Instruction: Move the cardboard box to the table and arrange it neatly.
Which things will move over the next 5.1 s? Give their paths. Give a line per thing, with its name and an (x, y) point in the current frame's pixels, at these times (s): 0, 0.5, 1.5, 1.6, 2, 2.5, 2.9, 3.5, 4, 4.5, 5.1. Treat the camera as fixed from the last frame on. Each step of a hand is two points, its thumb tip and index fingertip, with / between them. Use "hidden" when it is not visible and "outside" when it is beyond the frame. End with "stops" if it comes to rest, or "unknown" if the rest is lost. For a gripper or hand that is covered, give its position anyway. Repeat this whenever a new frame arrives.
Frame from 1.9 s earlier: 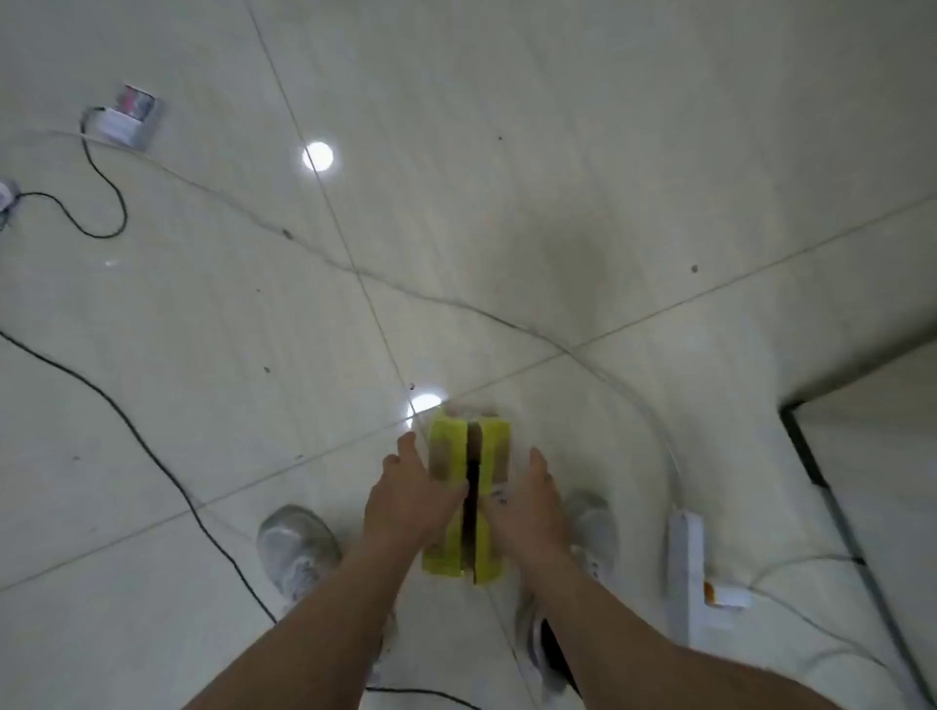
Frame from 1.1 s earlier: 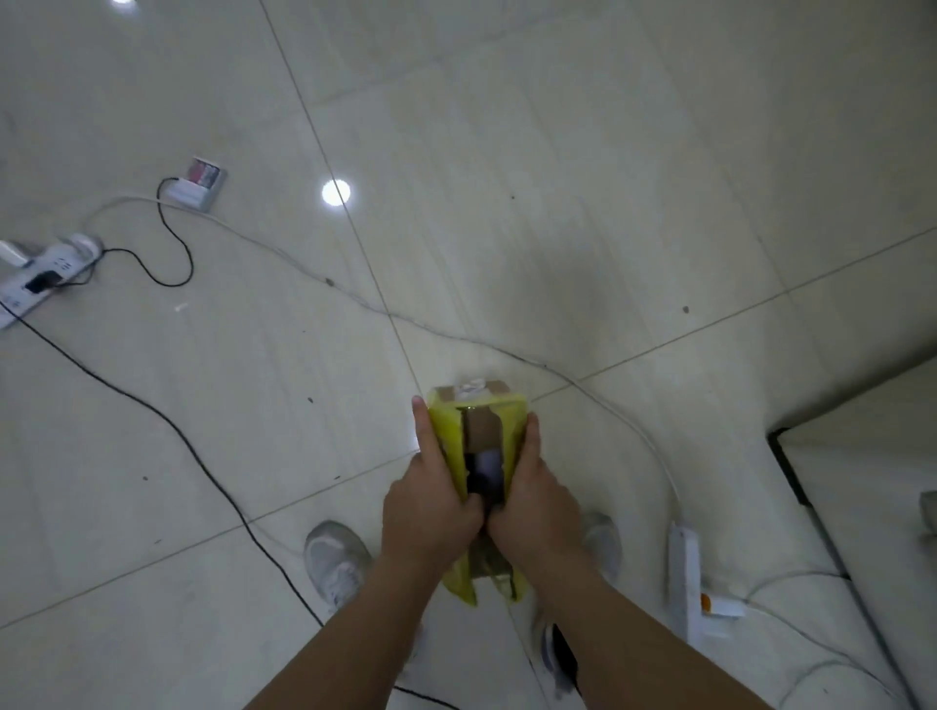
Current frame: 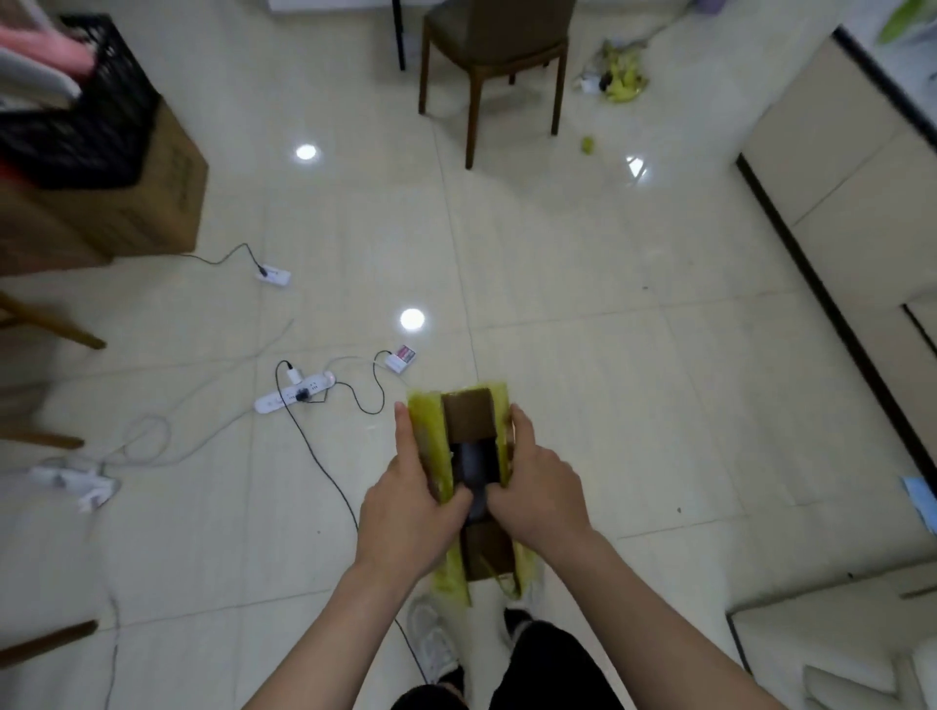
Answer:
yellow-taped cardboard box with shipping label: (470, 490) (458, 304) (369, 24) (371, 8) outside outside outside outside outside outside outside
left hand: (463, 485)/(396, 401) (441, 297)/(394, 236) (372, 8)/outside outside outside outside outside outside outside outside outside
right hand: (489, 480)/(518, 400) (463, 313)/(496, 223) (362, 11)/outside outside outside outside outside outside outside outside outside

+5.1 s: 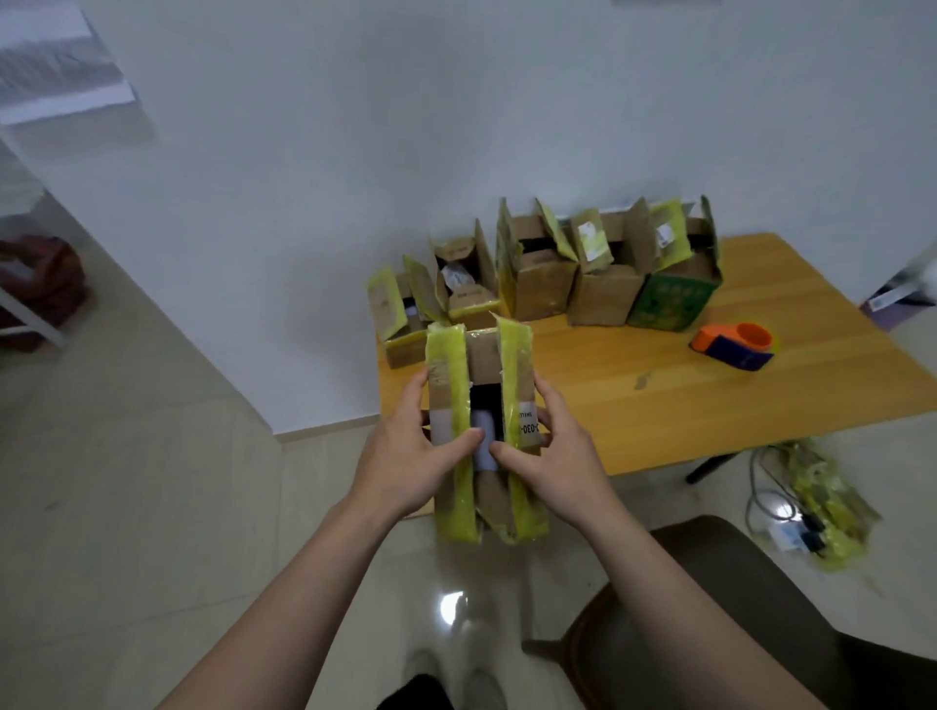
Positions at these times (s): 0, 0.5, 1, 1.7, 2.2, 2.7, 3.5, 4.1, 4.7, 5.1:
yellow-taped cardboard box with shipping label: (486, 430) (522, 330) (585, 304) (628, 323) (635, 336) (672, 387) (662, 378) (653, 377) (687, 388) (697, 394)
left hand: (483, 427)/(436, 360) (524, 333)/(492, 286) (584, 298)/(554, 271) (623, 313)/(594, 303) (628, 310)/(591, 311) (665, 344)/(622, 344) (634, 323)/(607, 326) (628, 330)/(599, 325) (722, 382)/(669, 326) (696, 365)/(681, 341)
right hand: (486, 446)/(529, 365) (513, 343)/(568, 283) (573, 308)/(615, 266) (622, 313)/(637, 287) (630, 314)/(631, 303) (657, 338)/(658, 325) (658, 318)/(650, 315) (647, 330)/(649, 313) (668, 329)/(660, 321) (677, 332)/(680, 323)

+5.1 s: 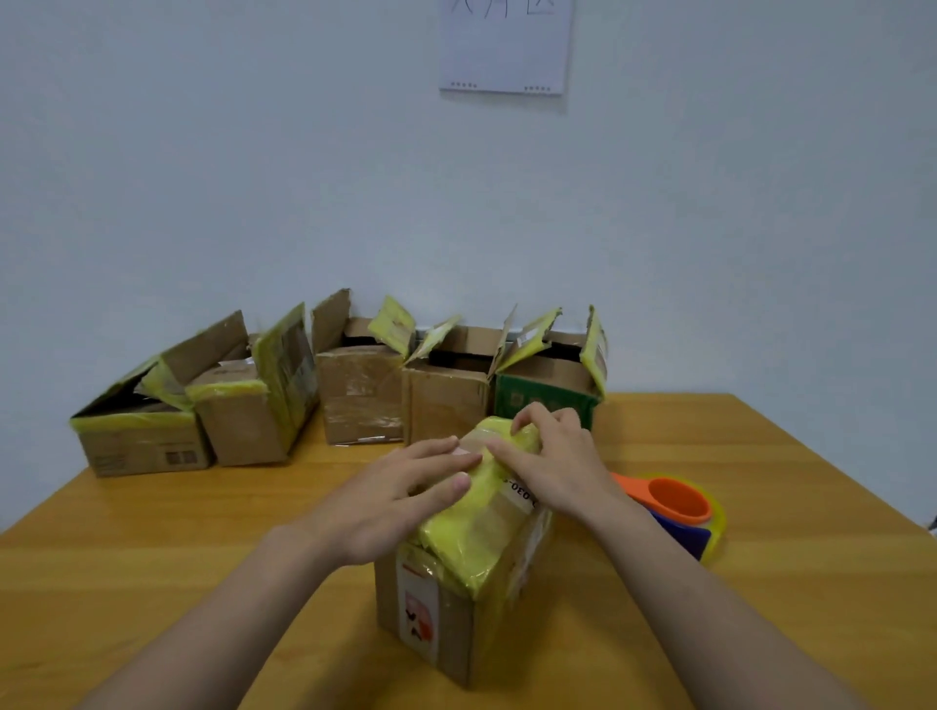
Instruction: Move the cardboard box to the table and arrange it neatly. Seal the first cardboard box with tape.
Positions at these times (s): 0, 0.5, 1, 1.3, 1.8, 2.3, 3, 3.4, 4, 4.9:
yellow-taped cardboard box with shipping label: (464, 549) (466, 543) (445, 533) (444, 521) (450, 520) (451, 533) stops
orange and blue tape dispenser: (674, 514) (674, 514) (674, 514) (674, 514) (674, 514) (649, 489) (516, 373) (496, 373) (494, 415) (469, 427)
left hand: (471, 482)/(483, 450) (427, 428)/(439, 436) (455, 422)/(455, 445) (449, 449)/(453, 432) (500, 525)/(496, 433) (511, 480)/(483, 432) (502, 403)/(461, 373) (436, 407)/(427, 368) (352, 365)/(407, 399) (364, 466)/(367, 469)
right hand: (486, 439)/(507, 433) (564, 471)/(587, 461) (503, 482)/(521, 488) (492, 456)/(504, 434) (578, 454)/(585, 434) (625, 518)/(650, 514) (518, 427)/(534, 381) (565, 327)/(515, 359) (511, 419)/(529, 418) (498, 449)/(498, 428)

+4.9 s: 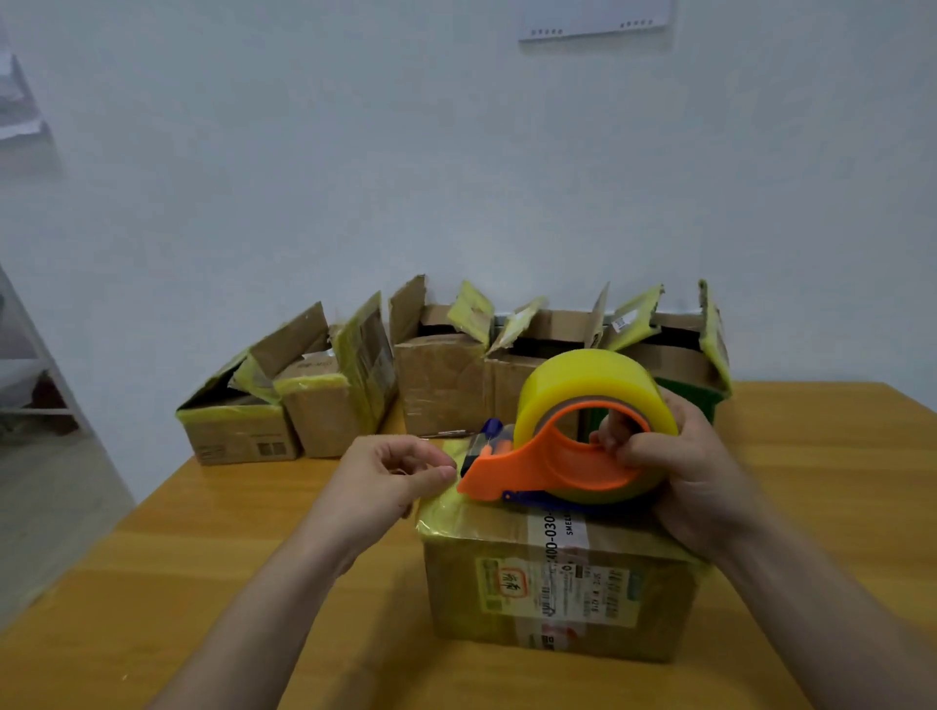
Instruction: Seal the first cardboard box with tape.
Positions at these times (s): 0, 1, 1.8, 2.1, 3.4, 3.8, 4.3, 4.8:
orange and blue tape dispenser: (572, 432) (576, 439) (606, 418) (597, 404) (567, 459) (565, 455) (586, 458) (571, 445)
left hand: (451, 472)/(454, 476) (470, 425)/(470, 442) (503, 455)/(502, 410) (542, 400)/(510, 353) (456, 457)/(472, 450) (450, 465)/(467, 461) (452, 454)/(451, 468) (456, 444)/(452, 462)
right hand: (613, 462)/(615, 437) (609, 460)/(598, 398) (641, 378)/(627, 380) (647, 355)/(599, 344) (609, 369)/(578, 410) (598, 361)/(575, 398) (620, 359)/(596, 390) (579, 355)/(579, 394)

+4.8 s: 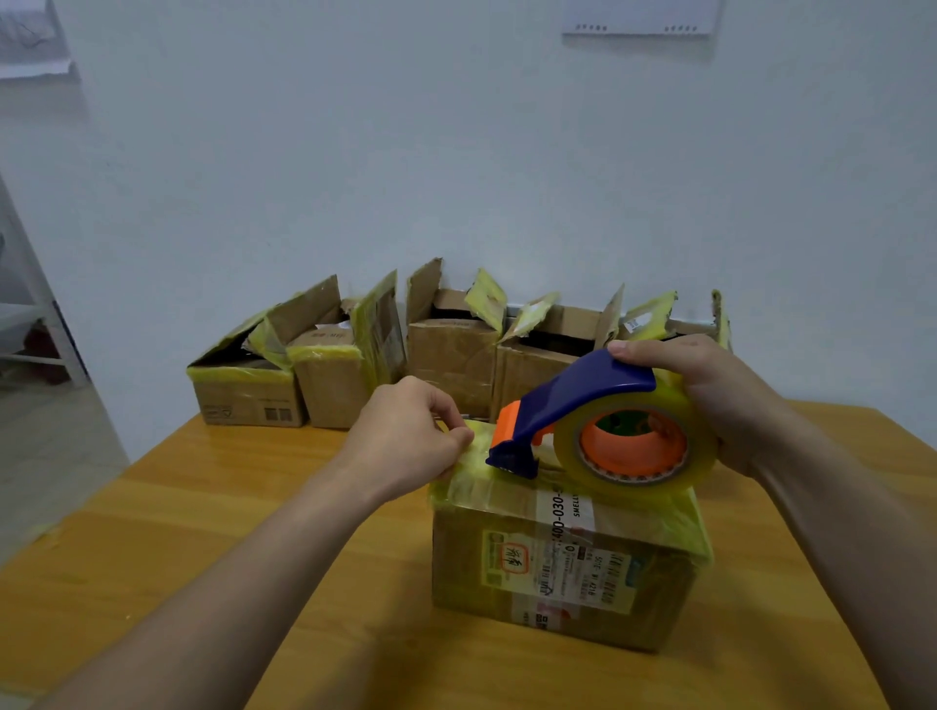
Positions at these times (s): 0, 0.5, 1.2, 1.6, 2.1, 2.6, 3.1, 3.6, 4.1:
yellow-taped cardboard box with shipping label: (564, 545) (564, 545) (565, 548) (562, 547) (565, 538) (552, 537) (416, 523) (420, 524) (424, 530)
orange and blue tape dispenser: (611, 422) (606, 430) (608, 430) (665, 434) (775, 467) (756, 470) (590, 450) (629, 459) (672, 485)
left hand: (472, 423)/(467, 440) (445, 436)/(445, 431) (539, 563)/(522, 406) (539, 558)/(514, 411) (536, 559)/(510, 406) (640, 575)/(615, 430) (539, 553)/(490, 425) (536, 548)/(503, 418) (585, 566)/(527, 420)
right hand: (607, 346)/(597, 385) (591, 350)/(582, 382) (619, 354)/(597, 378) (687, 361)/(654, 379) (788, 385)/(763, 416) (758, 392)/(729, 428) (591, 386)/(572, 408) (645, 392)/(615, 417) (696, 417)/(658, 444)

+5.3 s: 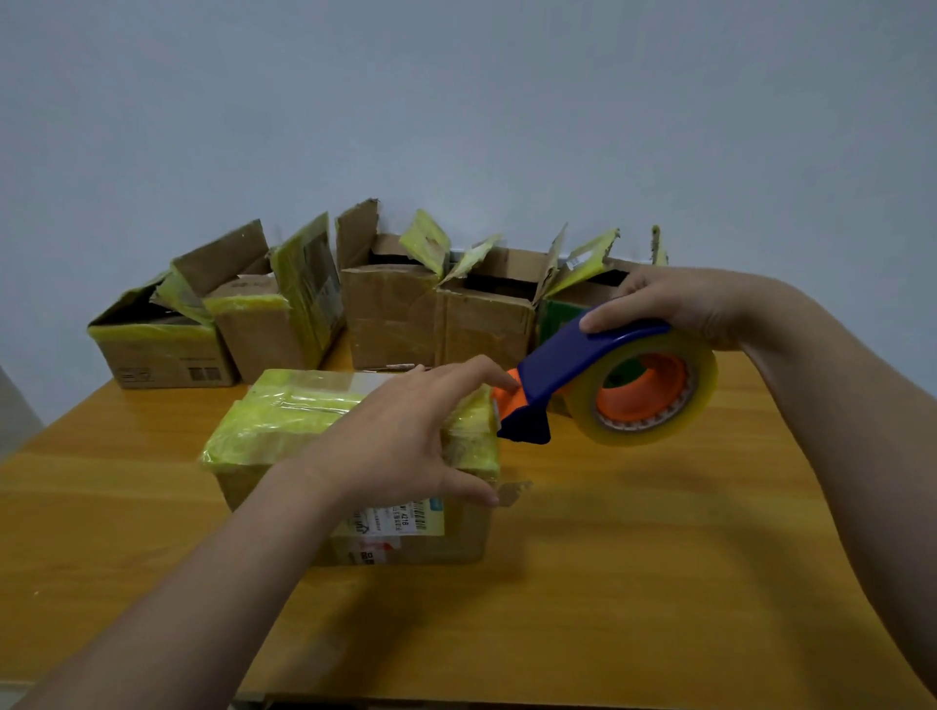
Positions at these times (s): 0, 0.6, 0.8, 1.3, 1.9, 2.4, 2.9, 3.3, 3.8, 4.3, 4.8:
yellow-taped cardboard box with shipping label: (356, 468) (355, 468) (355, 467) (353, 469) (377, 471) (390, 465) (418, 458) (417, 455) (412, 451) (413, 455) (506, 462)
orange and blue tape dispenser: (615, 381) (620, 380) (629, 368) (607, 395) (589, 323) (529, 288) (498, 311) (507, 311) (527, 314) (575, 325) (603, 353)
left hand: (506, 506)/(522, 383) (501, 498)/(533, 381) (516, 497)/(483, 348) (508, 497)/(469, 366) (520, 387)/(458, 357) (459, 445)/(422, 367) (325, 372)/(312, 384) (328, 357)/(325, 324) (467, 442)/(451, 374) (580, 477)/(522, 403) (542, 484)/(527, 456)
right hand: (571, 322)/(600, 348) (597, 324)/(593, 347) (600, 309)/(606, 341) (516, 375)/(561, 347) (564, 278)/(619, 316) (572, 235)/(544, 257) (546, 275)/(519, 285) (558, 282)/(528, 287) (591, 295)/(549, 299) (644, 303)/(588, 304) (652, 302)/(610, 323)

